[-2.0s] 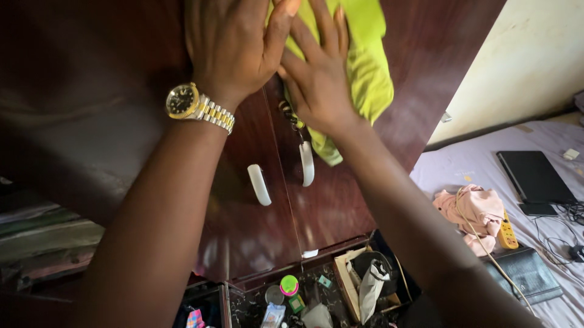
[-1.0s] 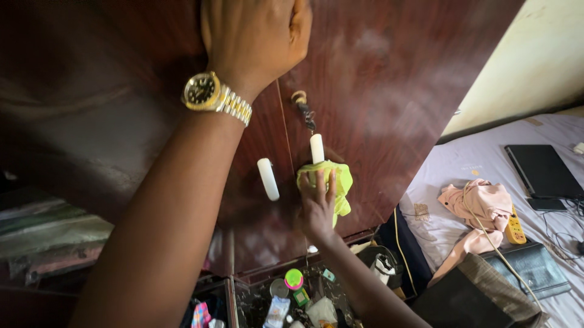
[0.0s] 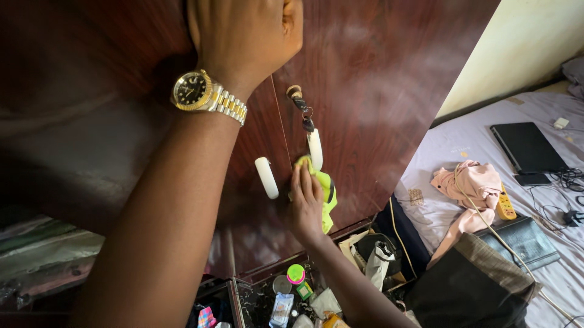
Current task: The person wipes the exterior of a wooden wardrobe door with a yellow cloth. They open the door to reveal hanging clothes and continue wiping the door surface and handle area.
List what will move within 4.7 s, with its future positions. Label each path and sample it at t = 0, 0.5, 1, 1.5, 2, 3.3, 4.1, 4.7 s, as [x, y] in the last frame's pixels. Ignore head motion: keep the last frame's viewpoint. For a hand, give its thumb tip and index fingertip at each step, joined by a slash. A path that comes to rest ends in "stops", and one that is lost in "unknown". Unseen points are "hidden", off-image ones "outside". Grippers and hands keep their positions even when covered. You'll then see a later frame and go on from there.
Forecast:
yellow-green cloth: [319, 193] [313, 203] [328, 150] [358, 141] [380, 141] [336, 58] outside outside
left hand: outside/[268, 21] outside/[272, 1] outside/[262, 11] outside/[264, 4] outside outside outside outside
right hand: [288, 199]/[298, 166] [318, 195]/[320, 181] [318, 145]/[320, 131] [366, 109]/[395, 95] [401, 108]/[431, 103] [319, 42]/outside outside outside

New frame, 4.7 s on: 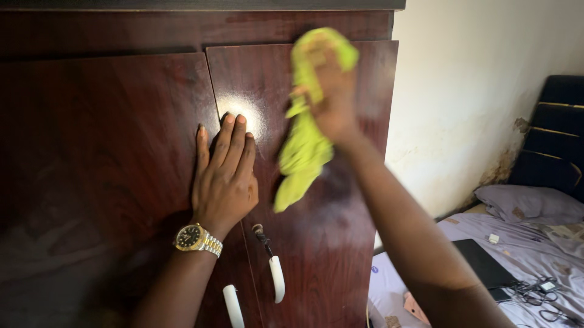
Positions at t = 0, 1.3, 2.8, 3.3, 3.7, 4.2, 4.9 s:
yellow-green cloth: [310, 114] [304, 182] [334, 229] [291, 256] [291, 285] [308, 313] [320, 300]
left hand: [244, 165]/[249, 137] [264, 170]/[245, 129] [265, 216]/[254, 177] [245, 282]/[238, 244] [251, 300]/[247, 266] [255, 298]/[249, 268] [282, 321]/[279, 277]
right hand: [304, 84]/[318, 45] [289, 178]/[289, 148] [328, 203]/[345, 181] [273, 263]/[275, 229] [273, 280]/[273, 248] outside/[299, 302] [325, 282]/[344, 267]

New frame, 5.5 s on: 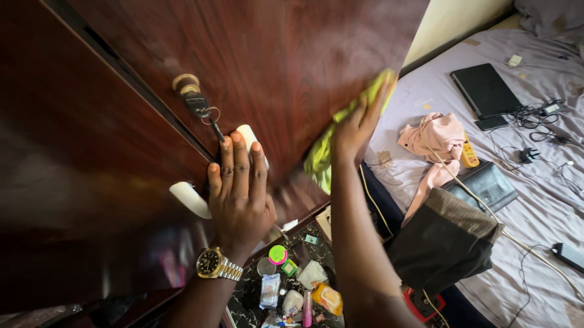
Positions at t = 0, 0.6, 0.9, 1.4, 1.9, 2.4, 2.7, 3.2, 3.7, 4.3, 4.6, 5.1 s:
yellow-green cloth: [339, 135] [330, 135] [309, 191] [336, 133] [299, 202] [316, 235] [302, 255] [291, 267] [317, 276] outside [301, 310] [297, 302]
left hand: [256, 182]/[253, 142] [254, 183]/[249, 143] [254, 186]/[250, 145] [254, 186]/[250, 145] [247, 190]/[245, 150] [277, 216]/[250, 177] [291, 258]/[294, 252] [254, 264]/[272, 266] [243, 290]/[254, 283] [309, 325]/[318, 312] [285, 317]/[294, 296] outside/[296, 323]
right hand: [360, 103]/[382, 84] [347, 100]/[370, 80] [329, 161]/[341, 152] [339, 122]/[360, 100] [323, 197]/[317, 169] [330, 215]/[317, 190] [316, 227]/[305, 217] [314, 234]/[292, 226] [359, 222]/[339, 227] [303, 322]/[281, 303] [329, 246]/[323, 237] [361, 238]/[362, 226]

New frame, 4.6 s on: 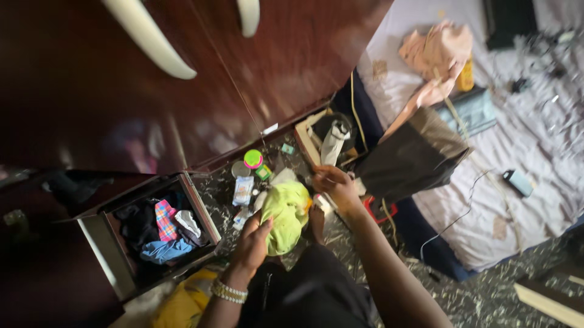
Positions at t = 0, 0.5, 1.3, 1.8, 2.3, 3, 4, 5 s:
yellow-green cloth: [285, 216] [280, 211] [280, 229] [281, 235] [274, 203] [276, 161] [264, 166] [272, 180]
white spray bottle with pink nozzle: [322, 203] [322, 203] [316, 169] [354, 250] [426, 209] [339, 256] [337, 279] [331, 232]
left hand: [271, 216]/[280, 205] [264, 238]/[273, 229] [264, 251]/[265, 242] [256, 234]/[266, 225] [252, 199]/[266, 183] [245, 152]/[272, 135] [220, 146]/[253, 131] [232, 156]/[261, 148]
right hand: [318, 179]/[314, 172] [338, 191]/[342, 182] [324, 183]/[329, 171] [356, 240]/[354, 225] [342, 221]/[344, 202] [329, 220]/[334, 213] [323, 239]/[329, 235] [306, 226]/[310, 220]

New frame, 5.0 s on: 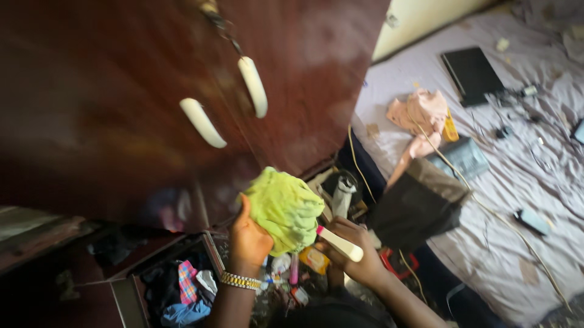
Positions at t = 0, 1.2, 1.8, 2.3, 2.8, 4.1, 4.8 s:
yellow-green cloth: [283, 210] [288, 198] [308, 182] [329, 207] [340, 164] [376, 58] [290, 126]
white spray bottle with pink nozzle: [339, 248] [348, 146] hidden hidden hidden hidden hidden
left hand: [243, 193]/[269, 181] [249, 213]/[277, 189] [269, 197]/[297, 177] [299, 189]/[310, 184] [300, 173]/[294, 161] [279, 162]/[266, 143] [262, 148]/[246, 127]
right hand: [321, 249]/[324, 243] [351, 163]/[348, 153] [356, 150]/[353, 144] [350, 188]/[312, 187] [343, 175]/[339, 166] [353, 61]/[372, 48] [290, 124]/[283, 110]

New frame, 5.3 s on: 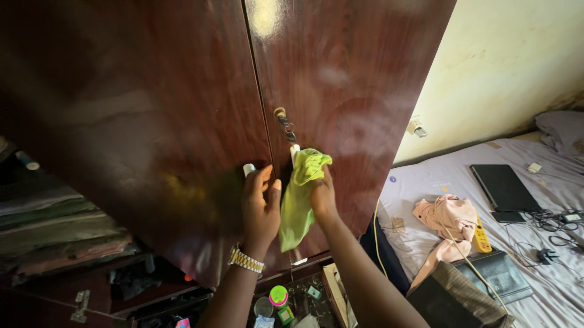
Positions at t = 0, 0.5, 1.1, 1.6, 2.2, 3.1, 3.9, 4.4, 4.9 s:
yellow-green cloth: [301, 193] [322, 193] [329, 165] [344, 132] [334, 128] [325, 159] [329, 146] [327, 155] [323, 157]
wooden wardrobe door with lock: [339, 100] [346, 110] [341, 105] [339, 102] [337, 100] [345, 100] [337, 107] [340, 110] [346, 99]
left hand: [278, 181]/[271, 165] [297, 175]/[304, 184] [292, 171]/[295, 176] [290, 173]/[293, 179] [291, 171]/[289, 179] [288, 172]/[285, 169] [296, 181]/[284, 183] [297, 187]/[284, 191] [297, 185]/[284, 190]
right hand: [314, 173]/[313, 158] [302, 209]/[301, 186] [320, 176]/[318, 166] [333, 142]/[339, 124] [326, 144]/[334, 122] [301, 167]/[305, 147] [320, 167]/[321, 144] [325, 164]/[329, 148] [323, 158]/[332, 133]

